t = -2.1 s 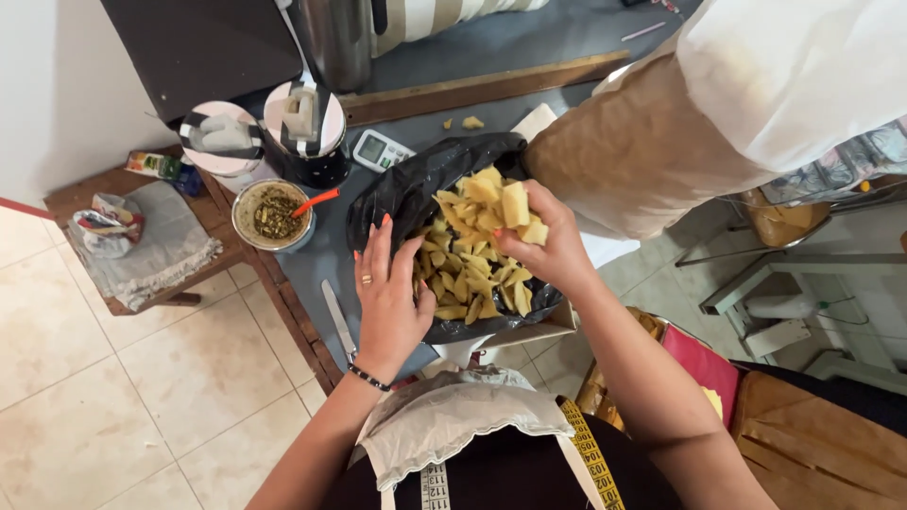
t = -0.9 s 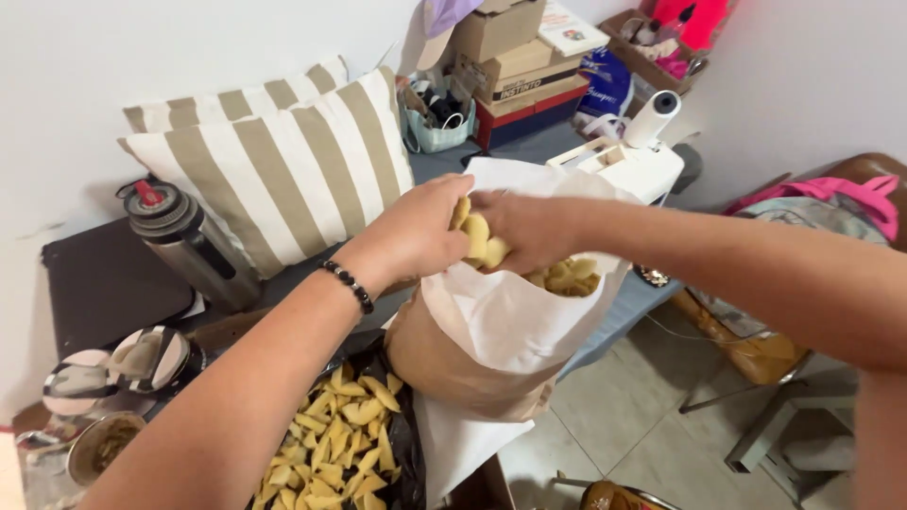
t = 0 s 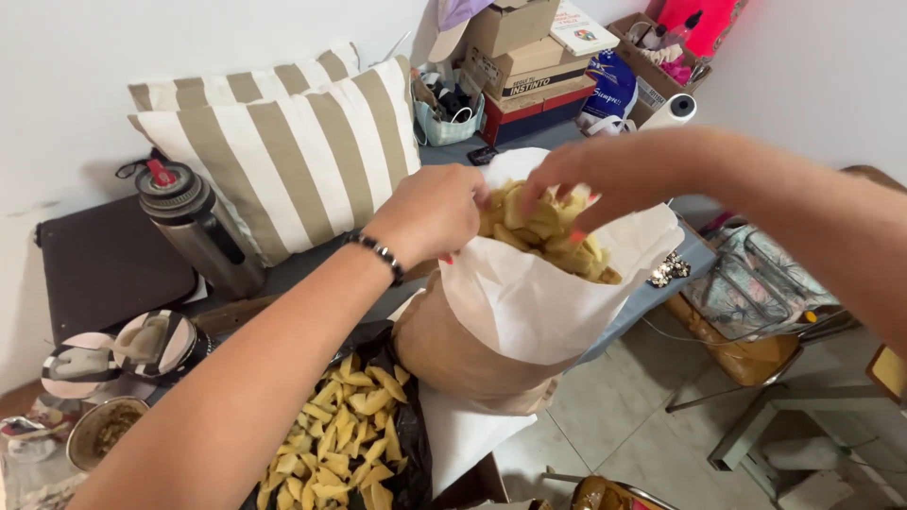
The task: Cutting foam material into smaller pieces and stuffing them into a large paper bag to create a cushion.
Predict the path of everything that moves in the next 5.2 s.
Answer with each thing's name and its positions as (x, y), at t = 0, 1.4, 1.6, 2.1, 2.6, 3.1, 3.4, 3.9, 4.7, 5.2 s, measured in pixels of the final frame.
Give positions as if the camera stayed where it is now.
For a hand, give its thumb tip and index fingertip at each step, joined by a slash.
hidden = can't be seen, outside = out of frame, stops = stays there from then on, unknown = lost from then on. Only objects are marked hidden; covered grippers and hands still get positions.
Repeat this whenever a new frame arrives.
large brown and white cushion bag: (517, 297) (550, 304) stops
left hand: (451, 208)/(482, 214) (354, 283)/(341, 295) (370, 309)/(344, 295) (349, 387)/(353, 379) (362, 460)/(335, 386) (414, 410)/(402, 383) (350, 442)/(352, 427) outside/(287, 452) outside outside
right hand: (577, 235)/(522, 223) (610, 472)/(612, 463) (499, 457)/(497, 438) (389, 429)/(372, 404) (339, 452)/(323, 418) (420, 405)/(430, 393) (431, 404)/(437, 387) (317, 444)/(320, 375) (306, 499)/(287, 442) (351, 454)/(325, 442)

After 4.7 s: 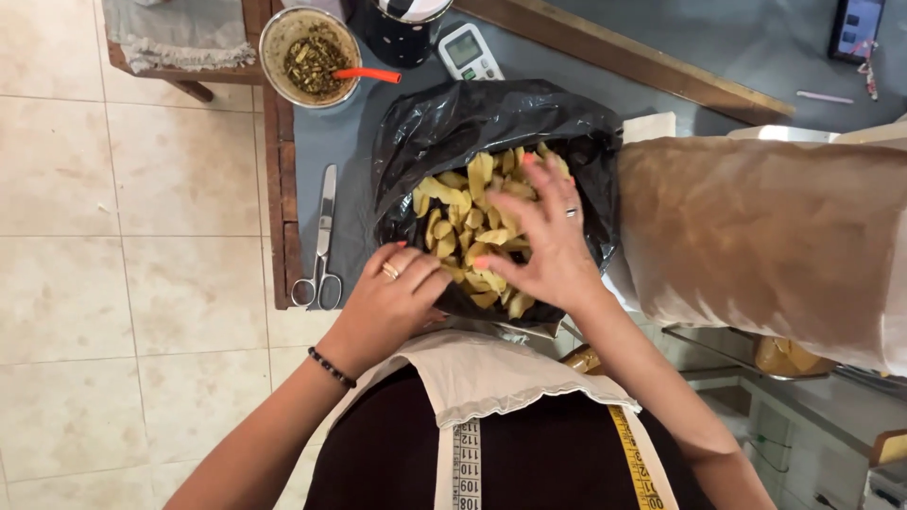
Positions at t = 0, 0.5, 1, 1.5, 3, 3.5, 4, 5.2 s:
large brown and white cushion bag: (772, 241) (772, 241) (772, 241) (772, 241) (772, 241) (772, 241) (772, 241) (825, 222)
handful of yellow foam pieces: hidden (493, 212) (498, 233) (520, 212) (582, 182) (593, 198) outside outside
left hand: (454, 315)/(450, 270) (431, 310)/(432, 308) (464, 324)/(458, 306) (444, 329)/(435, 325) (555, 205)/(575, 175) (566, 254)/(589, 183) (768, 187)/(769, 143) outside
right hand: (468, 264)/(479, 200) (493, 234)/(480, 209) (481, 261)/(477, 221) (511, 232)/(522, 195) (573, 198)/(558, 175) (601, 187)/(590, 175) outside (906, 261)/(895, 185)

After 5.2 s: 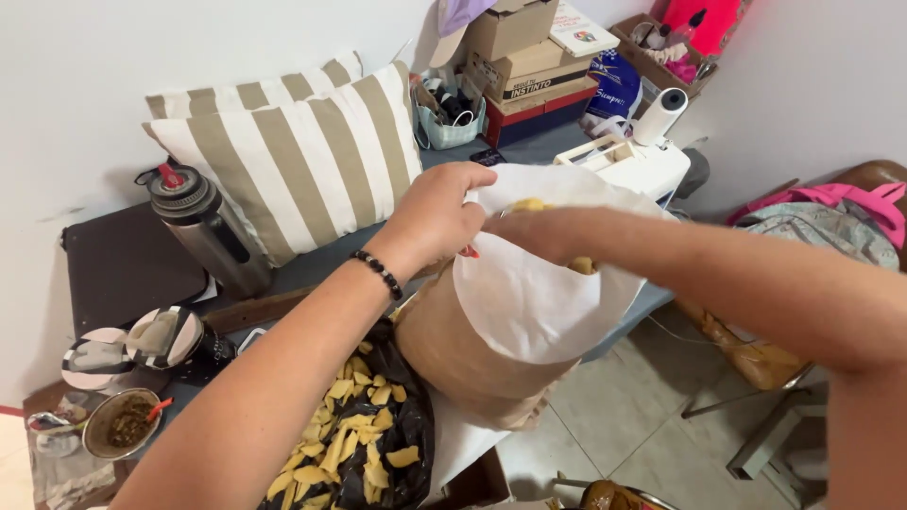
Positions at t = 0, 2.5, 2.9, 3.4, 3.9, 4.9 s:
black plastic bag with foam pieces: (354, 425) (354, 425) (345, 440) (312, 418) (306, 423) (339, 431)
large brown and white cushion bag: (517, 297) (442, 323) stops
left hand: (467, 208)/(497, 180) (375, 333)/(376, 338) (278, 451)/(264, 444) (234, 486)/(221, 412) (243, 490)/(235, 408) (266, 462)/(219, 443)
right hand: (515, 301)/(485, 269) (674, 465)/(673, 465) (370, 349)/(342, 317) (347, 324)/(320, 315) (345, 339)/(323, 317) (441, 457)/(460, 415)

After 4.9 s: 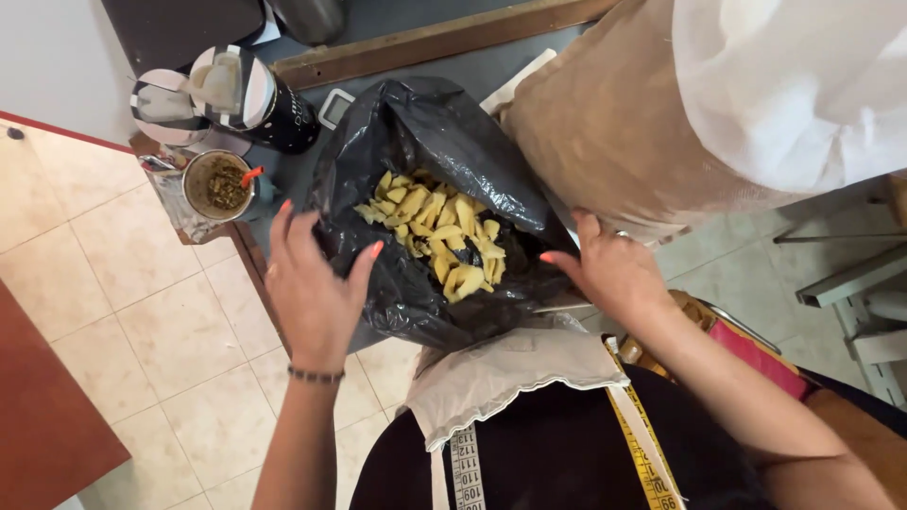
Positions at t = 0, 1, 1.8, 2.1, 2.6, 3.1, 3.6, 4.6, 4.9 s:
black plastic bag with foam pieces: (439, 220) (397, 234) (413, 240) (412, 234) (421, 237) (422, 239) (421, 236) (433, 234) (438, 236)
left hand: (373, 247)/(323, 222) (289, 338)/(261, 263) (371, 362)/(356, 248) (359, 339)/(350, 229) (441, 332)/(440, 297) (445, 318)/(458, 304) (453, 329)/(462, 321) (441, 313)/(396, 241) (425, 321)/(402, 245)
right hand: (548, 262)/(576, 223) (530, 230)/(545, 211) (531, 278)/(533, 197) (515, 257)/(534, 188) (514, 296)/(486, 262) (473, 272)/(463, 247) (493, 281)/(487, 268) (460, 274)/(445, 245) (478, 289)/(455, 240)

